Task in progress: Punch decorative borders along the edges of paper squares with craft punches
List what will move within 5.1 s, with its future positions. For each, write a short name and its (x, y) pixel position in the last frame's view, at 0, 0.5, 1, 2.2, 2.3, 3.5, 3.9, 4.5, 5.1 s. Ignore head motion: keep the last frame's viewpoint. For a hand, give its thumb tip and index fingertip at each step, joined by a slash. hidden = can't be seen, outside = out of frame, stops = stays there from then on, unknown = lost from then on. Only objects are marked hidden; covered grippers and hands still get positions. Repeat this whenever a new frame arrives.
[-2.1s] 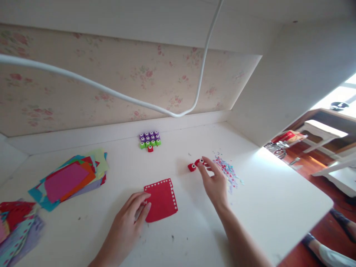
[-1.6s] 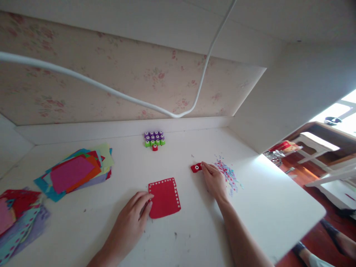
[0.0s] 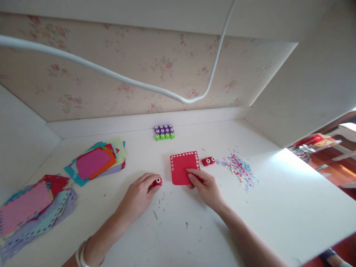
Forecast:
red paper square with punched border: (185, 168) (177, 176) (177, 177) (177, 177) (177, 177) (175, 180) (174, 181) (174, 184) (174, 187)
small red heart craft punch: (157, 182) (159, 184) (159, 185) (161, 186) (161, 186) (161, 188) stops
left hand: (158, 183)/(162, 179) (158, 189)/(159, 180) (159, 189)/(160, 181) (160, 191)/(163, 182) (160, 191)/(163, 182) (161, 192)/(163, 182) (159, 193)/(162, 184) stops
right hand: (190, 175)/(185, 171) (182, 182)/(178, 179) (182, 183)/(178, 180) (182, 184)/(176, 182) (182, 185)/(177, 182) (179, 188)/(174, 183) (182, 187)/(177, 176) (181, 191)/(175, 183) (182, 193)/(175, 184)

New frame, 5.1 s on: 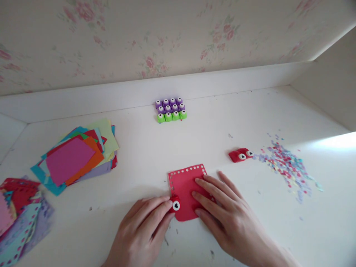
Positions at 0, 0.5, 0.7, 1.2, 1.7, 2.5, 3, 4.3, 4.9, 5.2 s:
red paper square with punched border: (189, 192) (189, 192) (189, 191) (195, 190) (201, 216) (193, 215) (190, 219) (182, 215) (188, 205) (185, 203)
small red heart craft punch: (175, 205) (174, 206) (174, 206) (160, 200) (155, 204) stops
left hand: (170, 215)/(174, 204) (167, 214)/(173, 205) (167, 214)/(172, 204) (159, 206)/(161, 189) (182, 246)/(189, 231) (184, 250)/(183, 229) (181, 247)/(184, 238) (185, 242)/(190, 246) (165, 262)/(171, 261) (127, 199)/(128, 197)
right hand: (203, 210)/(192, 196) (204, 208)/(194, 195) (204, 208)/(194, 195) (195, 221)/(191, 191) (214, 243)/(204, 244) (209, 225)/(200, 213) (207, 223)/(197, 207) (202, 254)/(188, 257) (201, 233)/(192, 236) (205, 223)/(193, 214)

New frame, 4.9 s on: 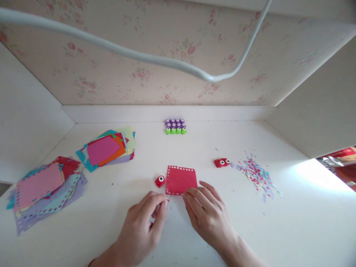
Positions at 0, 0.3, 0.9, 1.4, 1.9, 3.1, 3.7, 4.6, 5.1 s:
small red heart craft punch: (160, 181) (160, 181) (161, 181) (165, 185) (166, 185) (168, 189) (168, 189) (165, 186) (164, 191)
left hand: (165, 204)/(168, 205) (142, 175)/(143, 175) (161, 189)/(160, 175) (165, 191)/(167, 178) (164, 190)/(166, 181) (164, 194)/(168, 185) (164, 194)/(168, 186) (170, 183)/(169, 190) (165, 183)/(167, 187)
right hand: (188, 198)/(182, 198) (191, 194)/(184, 188) (189, 195)/(185, 183) (188, 194)/(182, 192) (187, 197)/(180, 195) (188, 192)/(181, 182) (186, 192)/(180, 182) (187, 191)/(180, 183) (188, 194)/(181, 185)

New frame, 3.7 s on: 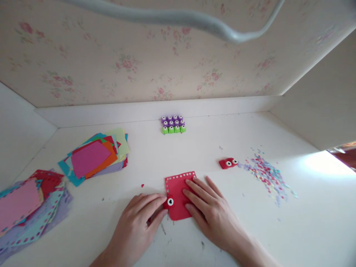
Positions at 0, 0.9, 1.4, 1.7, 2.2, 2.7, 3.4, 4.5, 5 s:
red paper square with punched border: (181, 195) (182, 196) (184, 200) (183, 199) (187, 199) (187, 199) (187, 199) (197, 183) (192, 182)
small red heart craft punch: (169, 202) (164, 199) (163, 203) (149, 203) (179, 220) (222, 169) (219, 165) stops
small green craft punch: (165, 130) (165, 130) (165, 130) (165, 130) (165, 130) (165, 130) (165, 130) (154, 158) (157, 181)
left hand: (164, 209)/(168, 199) (170, 195)/(170, 203) (165, 197)/(167, 199) (150, 210)/(152, 199) (182, 230)/(179, 207) (176, 223)/(177, 210) (169, 200)/(174, 196) (153, 160)/(158, 155) (156, 186)/(160, 179)
right hand: (190, 204)/(182, 192) (191, 204)/(182, 193) (193, 207)/(183, 196) (193, 207)/(184, 196) (191, 240)/(177, 225) (225, 172)/(221, 167) (205, 186)/(204, 177) (203, 187)/(199, 174) (200, 190)/(195, 176)

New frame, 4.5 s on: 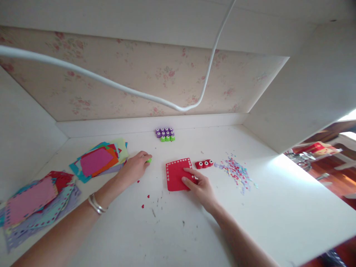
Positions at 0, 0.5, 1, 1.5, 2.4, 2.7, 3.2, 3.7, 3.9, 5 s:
red paper square with punched border: (180, 174) (177, 174) (176, 174) (173, 177) (172, 180) (172, 181) (172, 181) (173, 180) (172, 180) (172, 183)
small green craft punch: (149, 160) (151, 177) (159, 181) (161, 184) (162, 185) (162, 186) (162, 186) (164, 187) (164, 186) (148, 193)
left hand: (148, 162)/(152, 158) (149, 180)/(153, 175) (157, 184)/(161, 176) (159, 188)/(162, 178) (157, 190)/(161, 183) (158, 191)/(161, 183) (158, 191)/(160, 181) (162, 182)/(162, 187) (162, 181)/(162, 189) (147, 195)/(150, 188)
right hand: (183, 177)/(183, 170) (182, 180)/(180, 172) (180, 180)/(179, 173) (179, 184)/(175, 175) (179, 189)/(173, 181) (179, 191)/(173, 182) (179, 190)/(173, 182) (179, 190)/(173, 182) (178, 189)/(173, 182) (171, 194)/(164, 184)

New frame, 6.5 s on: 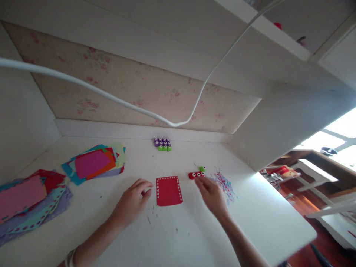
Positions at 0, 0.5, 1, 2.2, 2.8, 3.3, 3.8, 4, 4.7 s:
red paper square with punched border: (169, 191) (169, 189) (171, 191) (174, 181) (174, 181) (173, 181) (170, 182) stops
small green craft punch: (161, 148) (158, 150) (156, 152) (155, 187) (156, 188) (156, 189) (158, 192) (158, 192) (158, 197)
left hand: (150, 188)/(154, 187) (166, 155)/(166, 149) (156, 156)/(158, 150) (153, 189)/(156, 182) (155, 191)/(158, 184) (156, 191)/(159, 184) (157, 195)/(157, 186) (155, 195)/(156, 186) (156, 196)/(159, 190)
right hand: (198, 179)/(195, 179) (172, 192)/(176, 177) (179, 184)/(178, 175) (179, 185)/(180, 174) (180, 185)/(180, 174) (179, 186)/(179, 175) (176, 191)/(173, 180) (173, 195)/(167, 189) (173, 198)/(167, 190)

